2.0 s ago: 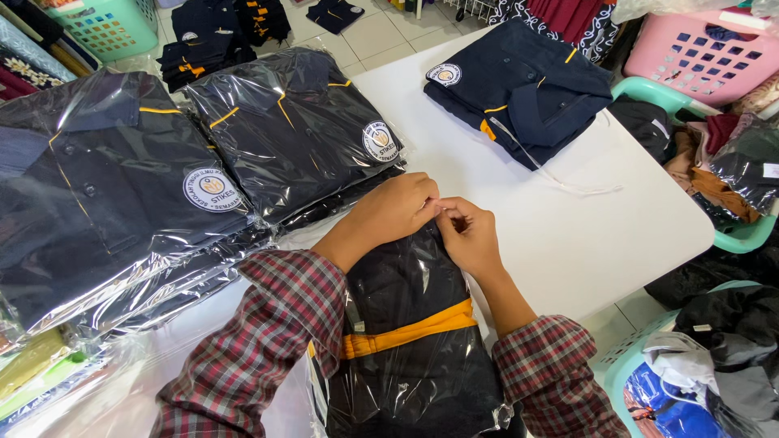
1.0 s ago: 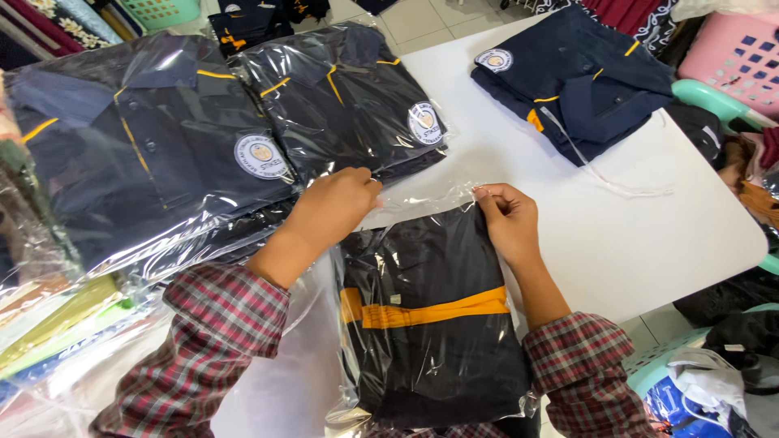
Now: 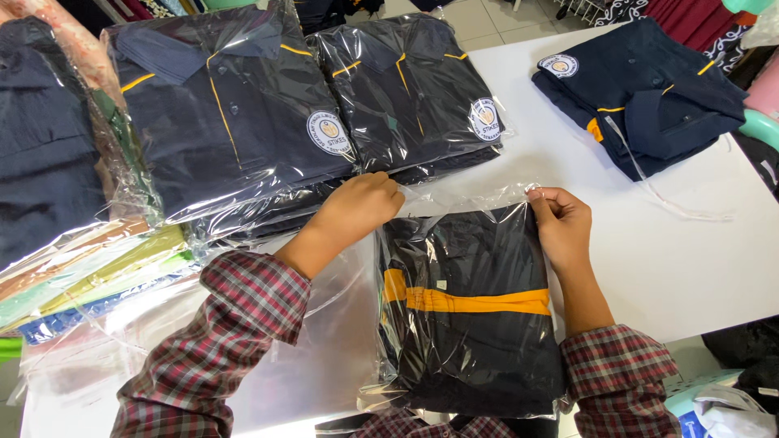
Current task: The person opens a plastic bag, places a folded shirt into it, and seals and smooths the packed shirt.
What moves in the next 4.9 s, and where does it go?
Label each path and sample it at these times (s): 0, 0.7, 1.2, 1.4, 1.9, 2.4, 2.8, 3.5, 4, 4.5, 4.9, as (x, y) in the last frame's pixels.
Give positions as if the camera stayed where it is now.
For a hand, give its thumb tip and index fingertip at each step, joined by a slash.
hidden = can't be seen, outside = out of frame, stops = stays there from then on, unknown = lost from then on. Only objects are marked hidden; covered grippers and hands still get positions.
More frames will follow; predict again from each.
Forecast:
left hand: (385, 194)/(383, 206) (401, 186)/(406, 197) (233, 258)/(231, 268) (233, 310)/(211, 294) (403, 199)/(380, 202) (400, 195)/(402, 197) (402, 196)/(403, 193) (418, 217)/(405, 203) (418, 217)/(405, 203) (420, 216)/(408, 200) (409, 203)/(405, 196)
right hand: (532, 194)/(529, 193) (533, 194)/(530, 194) (536, 194)/(531, 192) (542, 194)/(528, 193) (527, 198)/(527, 198) (557, 197)/(555, 195) (512, 186)/(517, 157) (451, 184)/(449, 185) (434, 188)/(427, 176) (419, 185)/(417, 186) (423, 170)/(418, 165)

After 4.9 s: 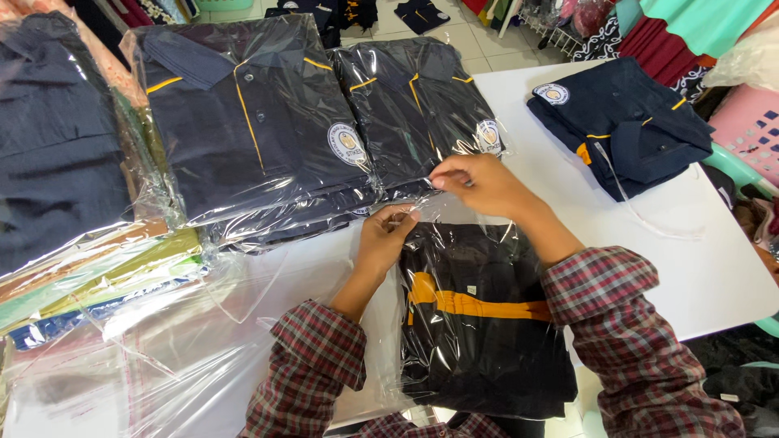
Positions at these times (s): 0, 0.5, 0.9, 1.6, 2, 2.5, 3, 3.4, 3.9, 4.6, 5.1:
folded navy shirt in clear plastic bag: (483, 311) (481, 310) (483, 310) (481, 308) (481, 307) (479, 306) (478, 305) (478, 301) (475, 314) (469, 309) (466, 309)
left hand: (417, 214)/(412, 206) (411, 214)/(409, 206) (410, 215)/(409, 203) (410, 212)/(407, 208) (409, 213)/(404, 211) (403, 218)/(402, 215) (391, 209)/(395, 205) (393, 214)/(393, 206) (387, 225)/(392, 217) (389, 208)/(391, 205) (373, 207)/(388, 212)
right hand: (436, 183)/(431, 178) (530, 212)/(533, 219) (537, 214)/(539, 213) (534, 209)/(538, 207) (541, 199)/(539, 209) (544, 213)/(543, 214) (541, 214)/(540, 212) (546, 212)/(544, 210) (554, 224)/(547, 223) (548, 223)/(543, 217) (565, 185)/(537, 218)

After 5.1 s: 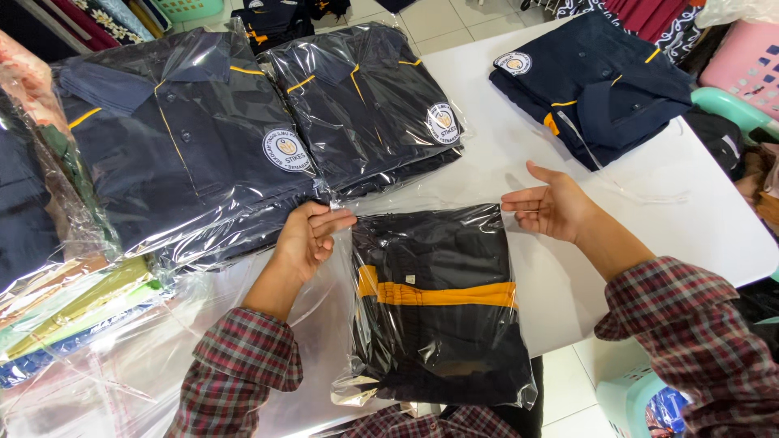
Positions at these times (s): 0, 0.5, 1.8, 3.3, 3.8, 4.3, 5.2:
folded navy shirt in clear plastic bag: (436, 302) (433, 297) (439, 305) (433, 318) (428, 310) (431, 306) (451, 246)
left hand: (327, 210)/(348, 211) (334, 207)/(344, 211) (341, 240)/(326, 237) (436, 285)/(413, 236) (423, 277)/(414, 233) (425, 275)/(415, 234) (403, 289)/(352, 226)
right hand: (527, 161)/(505, 198) (499, 189)/(495, 190) (507, 218)/(517, 202) (432, 282)/(435, 237) (434, 278)/(433, 234) (434, 277)/(436, 233) (511, 241)/(535, 207)

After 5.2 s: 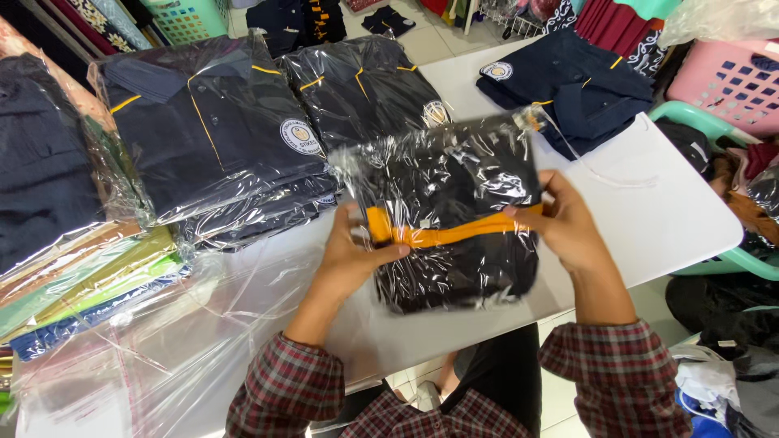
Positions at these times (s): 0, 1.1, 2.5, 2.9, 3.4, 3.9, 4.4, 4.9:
folded navy shirt in clear plastic bag: (448, 219) (437, 258) (435, 203) (366, 77) (360, 84) (361, 91) stops
left hand: (406, 254)/(358, 206) (442, 263)/(422, 216) (400, 226)/(339, 187) (335, 85)/(277, 60) (356, 58)/(330, 26) (347, 66)/(321, 48) (350, 66)/(323, 40) (245, 250)/(241, 238)
right hand: (500, 212)/(519, 184) (450, 260)/(448, 225) (493, 206)/(502, 182) (406, 76)/(425, 52) (366, 64)/(357, 31) (357, 71)/(346, 52) (364, 75)/(352, 39) (321, 378)/(296, 351)

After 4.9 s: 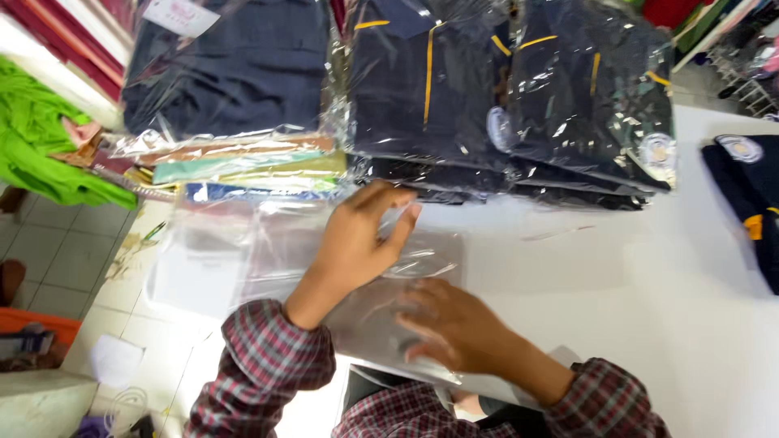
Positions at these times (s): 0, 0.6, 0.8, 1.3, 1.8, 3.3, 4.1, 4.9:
empty clear plastic bag: (377, 292) (377, 301) (379, 296) (435, 286) (570, 321) (629, 316) (629, 330) (647, 319)
left hand: (415, 214)/(417, 202) (364, 327)/(368, 314) (368, 310)/(370, 312) (398, 302)/(385, 253) (517, 265)/(522, 266) (634, 240)/(640, 232) (652, 263)/(665, 261) (669, 300)/(634, 271)
right hand: (406, 357)/(395, 320) (422, 302)/(420, 304) (428, 291)/(429, 290) (578, 213)/(574, 216) (715, 244)/(715, 237) (663, 321)/(709, 266) (670, 296)/(681, 301) (667, 328)/(686, 299)

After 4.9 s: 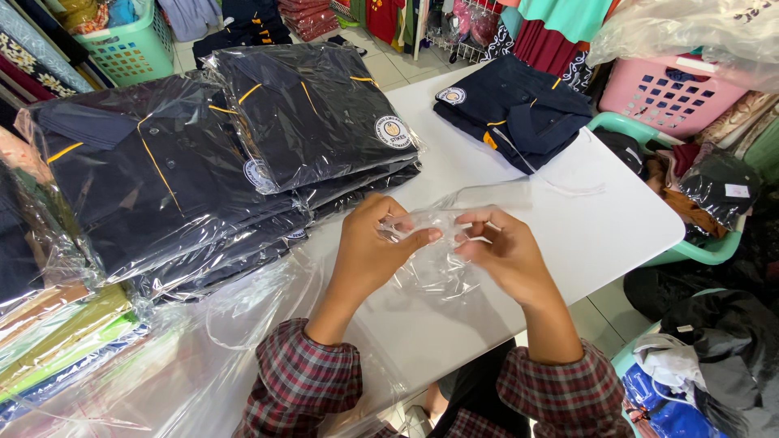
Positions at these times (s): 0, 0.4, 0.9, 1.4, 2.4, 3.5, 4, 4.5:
empty clear plastic bag: (444, 255) (437, 224) (411, 226) (395, 189) (387, 210) (347, 228) (390, 196) (479, 240)
left hand: (437, 236)/(406, 230) (371, 196)/(356, 225) (468, 280)/(460, 286) (401, 210)/(375, 176) (387, 204)/(381, 171) (340, 180)/(252, 146) (441, 265)/(450, 225) (491, 318)/(501, 297)
right hand: (460, 252)/(461, 223) (505, 219)/(506, 188) (480, 198)/(485, 175) (434, 253)/(431, 237) (420, 296)/(409, 300) (437, 317)/(418, 328) (482, 280)/(464, 270) (478, 318)/(477, 298)

